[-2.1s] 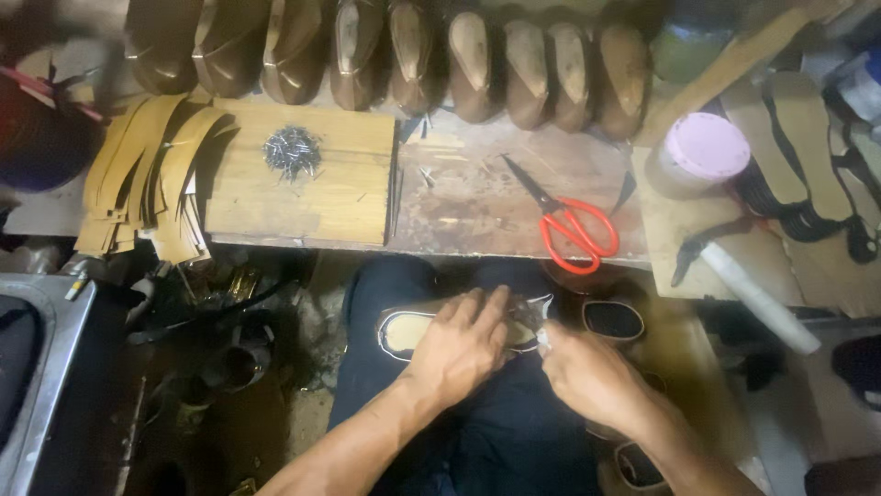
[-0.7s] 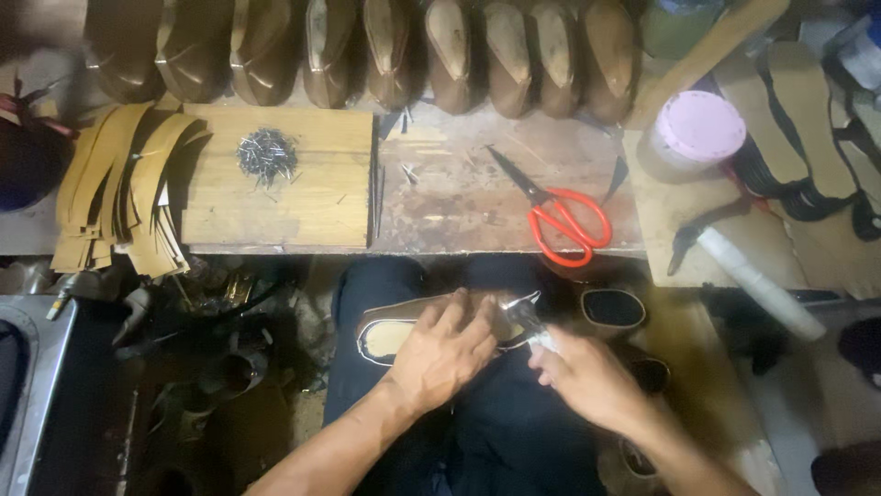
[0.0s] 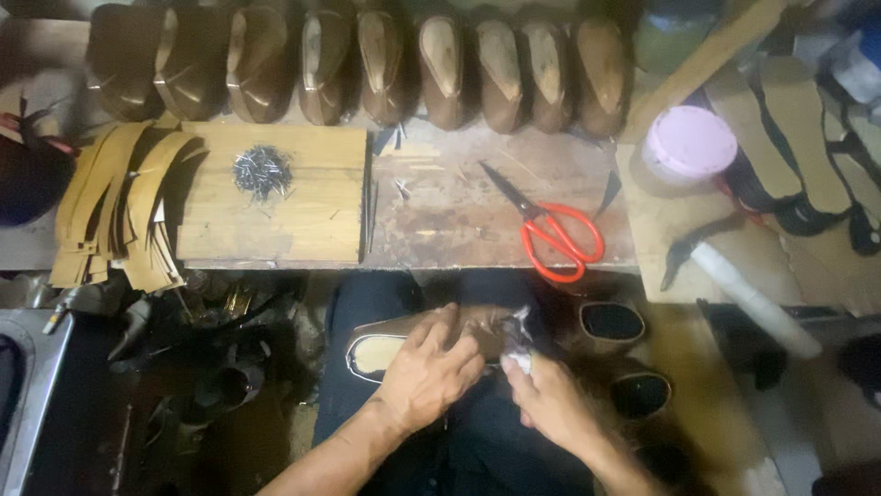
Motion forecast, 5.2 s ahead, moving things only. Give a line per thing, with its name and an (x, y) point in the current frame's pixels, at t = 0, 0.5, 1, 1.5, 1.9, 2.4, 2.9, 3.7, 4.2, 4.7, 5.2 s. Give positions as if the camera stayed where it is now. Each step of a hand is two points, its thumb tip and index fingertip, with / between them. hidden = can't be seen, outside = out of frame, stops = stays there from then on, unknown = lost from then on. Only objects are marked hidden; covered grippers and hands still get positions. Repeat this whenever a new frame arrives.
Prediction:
brown leather shoe on a wooden last: (438, 342) (435, 340) (431, 340) (429, 345) (405, 369) (416, 365) (407, 389) (409, 369) (397, 371) (402, 364) (403, 337)
lasting pliers with white-wrapped handles: (520, 358) (575, 365) (518, 368) (512, 367) (525, 413) (468, 441) (411, 480) (408, 450) (413, 454) (414, 429) (421, 400)
left hand: (475, 371)/(472, 355) (472, 371)/(464, 357) (473, 373)/(458, 357) (472, 378)/(461, 361) (493, 374)/(489, 335) (360, 406)/(350, 361) (357, 466)/(346, 428) (343, 433)/(346, 393) (350, 420)/(354, 381) (351, 409)/(358, 372) (348, 374)/(355, 345)
right hand: (526, 349)/(529, 376) (541, 352)/(531, 357) (509, 375)/(509, 373) (503, 369)/(505, 373) (514, 418)/(510, 436) (460, 446)/(450, 441) outside/(404, 462) (401, 458)/(413, 452) (410, 460)/(399, 451) (409, 439)/(405, 398) (419, 409)/(428, 404)

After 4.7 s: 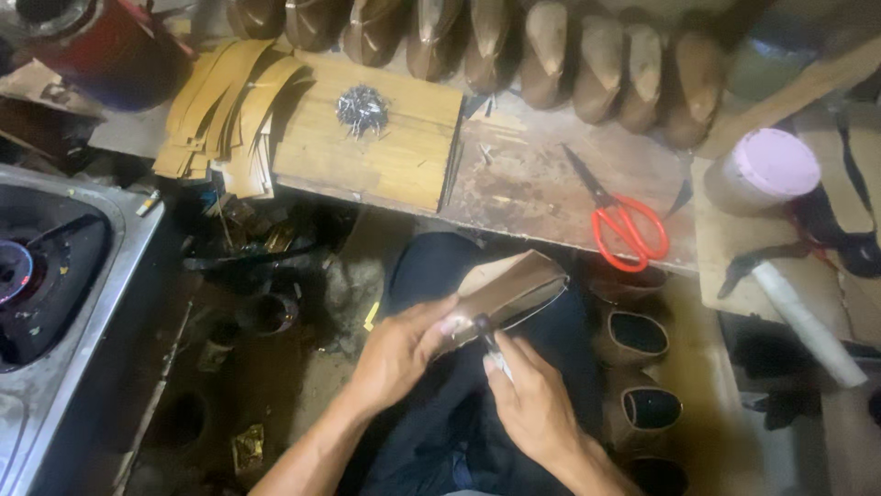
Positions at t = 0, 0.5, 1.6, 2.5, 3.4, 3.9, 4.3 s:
brown leather shoe on a wooden last: (501, 296) (500, 274) (502, 279) (529, 373) (492, 349) (488, 323) (456, 303)
lasting pliers with white-wrapped handles: (498, 358) (495, 341) (528, 358) (598, 327) (542, 435) (539, 392) hidden
left hand: (448, 326)/(457, 296) (446, 297)/(452, 274) (448, 316)/(455, 273) (449, 373)/(478, 335) (463, 314)/(468, 303) (472, 337)/(446, 303) (442, 348)/(441, 307)
right hand: (492, 366)/(493, 330) (493, 348)/(500, 346) (492, 344)/(497, 344) (614, 343)/(586, 347) (518, 424)/(554, 396) (518, 374)/(544, 346) (456, 390)/(456, 374)

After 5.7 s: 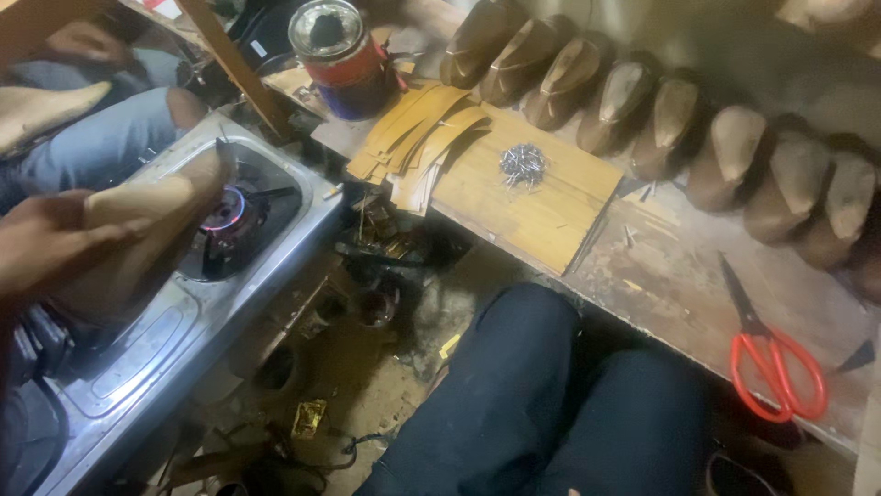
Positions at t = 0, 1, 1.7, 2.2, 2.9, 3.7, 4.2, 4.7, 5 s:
brown leather shoe on a wooden last: (145, 231) (590, 466) (610, 495) (612, 491) (607, 488) outside (601, 472) (617, 493) (610, 490)
lasting pliers with white-wrapped handles: hidden outside (683, 462) (685, 437) (680, 433) (716, 494) (667, 477) (712, 494) (711, 473)
left hand: (144, 227)/(138, 212) (607, 456)/(617, 390) (662, 487)/(663, 445) (664, 481)/(668, 439) (661, 474)/(663, 422) (681, 487)/(688, 434) (647, 426)/(651, 401) (672, 465)/(673, 418) (665, 460)/(670, 414)
right hand: (552, 487)/(565, 470) outside (670, 474)/(712, 423) (684, 448)/(705, 405) (678, 449)/(698, 399) outside/(720, 477) outside/(680, 449) outside/(718, 474) outside/(711, 446)

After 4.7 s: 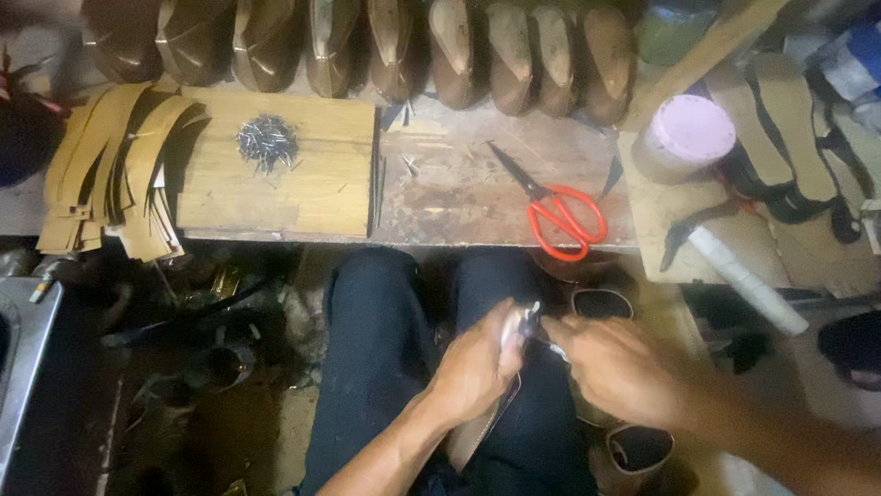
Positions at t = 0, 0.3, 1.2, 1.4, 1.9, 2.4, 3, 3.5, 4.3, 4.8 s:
lasting pliers with white-wrapped handles: (551, 342) (543, 328) (538, 294) (558, 291) (564, 358) (555, 335) (565, 338) (567, 348) (560, 355) (565, 357)
left hand: (515, 341)/(505, 301) (509, 341)/(503, 299) (506, 333)/(507, 295) (506, 333)/(508, 297) (517, 346)/(516, 299) (517, 338)/(513, 298) (520, 339)/(521, 303) (525, 345)/(523, 309) stops
right hand: (573, 360)/(549, 324) (575, 345)/(536, 306) (527, 307)/(529, 275) (546, 310)/(551, 297) (574, 377)/(552, 344) (591, 355)/(549, 313) (584, 354)/(558, 320) (581, 362)/(556, 322) (568, 372)/(558, 328) (571, 380)/(558, 336)

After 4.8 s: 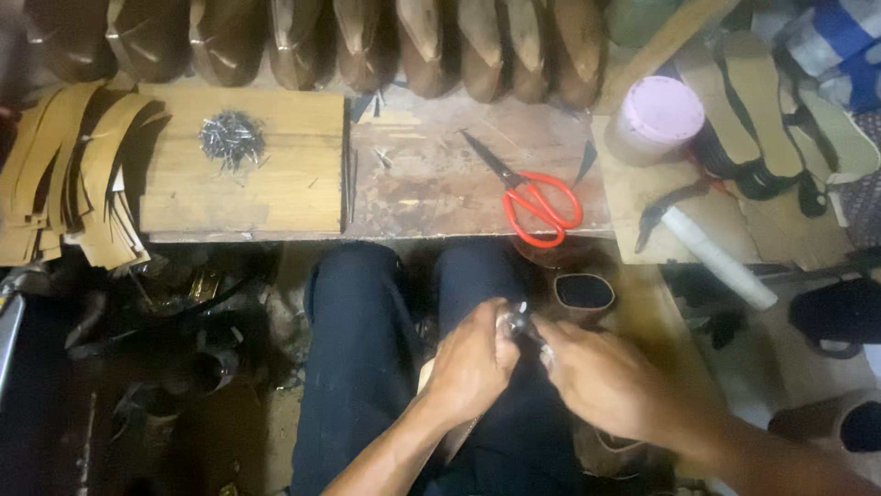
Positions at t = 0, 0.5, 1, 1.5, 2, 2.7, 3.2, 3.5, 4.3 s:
brown leather shoe on a wooden last: (472, 384) (469, 383) (472, 385) (475, 390) (473, 399) (466, 403) (460, 402) (457, 386) (457, 353)
lasting pliers with white-wrapped handles: (541, 344) (539, 354) (527, 360) (525, 370) (544, 402) (529, 385) (503, 387) (506, 438) (508, 418)
hammer with white handle: (706, 248) (706, 248) (706, 248) (706, 248) (706, 248) (706, 248) (706, 248) (706, 248) (627, 320)
left hand: (502, 338)/(499, 301) (501, 336)/(496, 303) (494, 331)/(494, 303) (498, 338)/(503, 304) (498, 371)/(497, 319) (487, 381)/(489, 318) (472, 338)/(477, 317) (450, 320)/(453, 288) (457, 293)/(453, 253)
right hand: (547, 366)/(534, 325) (535, 368)/(527, 336) (526, 371)/(526, 347) (520, 381)/(525, 367) (538, 410)/(528, 409) (527, 405)/(523, 394) (505, 405)/(507, 393) (502, 453)/(504, 398) (581, 284)/(589, 277)

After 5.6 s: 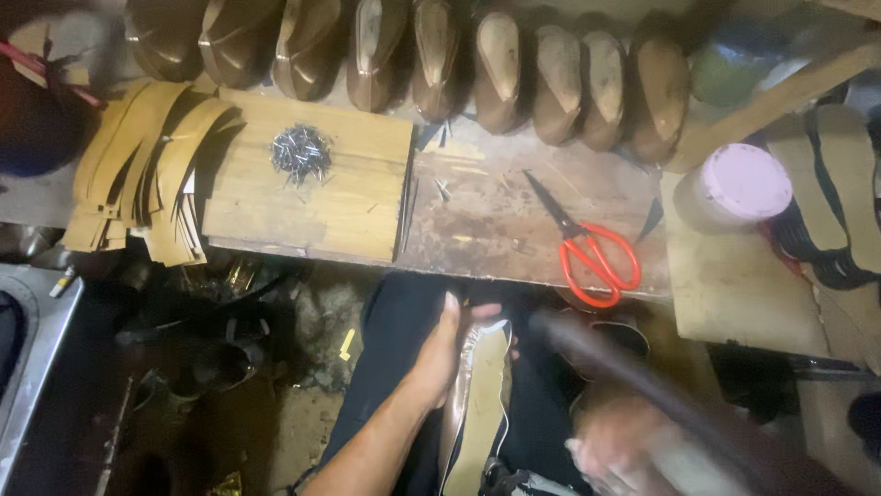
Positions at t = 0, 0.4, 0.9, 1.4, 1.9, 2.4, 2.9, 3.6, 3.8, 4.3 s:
brown leather shoe on a wooden last: (478, 406) (475, 414) (477, 416) (473, 417) (476, 418) (479, 414) (477, 419) (484, 467) (485, 468) (495, 480)
lasting pliers with white-wrapped handles: (527, 484) (527, 484) (527, 484) (527, 484) (527, 484) (527, 484) (527, 484) (527, 484) (527, 484) outside
hammer with white handle: (674, 441) (586, 411) (605, 476) (562, 426) (548, 379) (613, 449) (580, 444) (774, 338) (792, 362) (792, 362)
left hand: (448, 297)/(500, 312) (444, 299)/(494, 301) (434, 304)/(480, 296) (434, 303)/(477, 292) (441, 300)/(480, 291) (438, 300)/(482, 291) (438, 303)/(480, 292) (506, 385)/(498, 370) (498, 376)/(483, 380) (513, 456)/(506, 383)
right hand: (562, 417)/(561, 397) (543, 417)/(546, 400) (531, 434)/(530, 400) (520, 419)/(521, 389) (535, 393)/(537, 358) (545, 426)/(549, 411) (516, 440)/(523, 400) (745, 347)/(766, 315) (607, 457)/(612, 428) outside

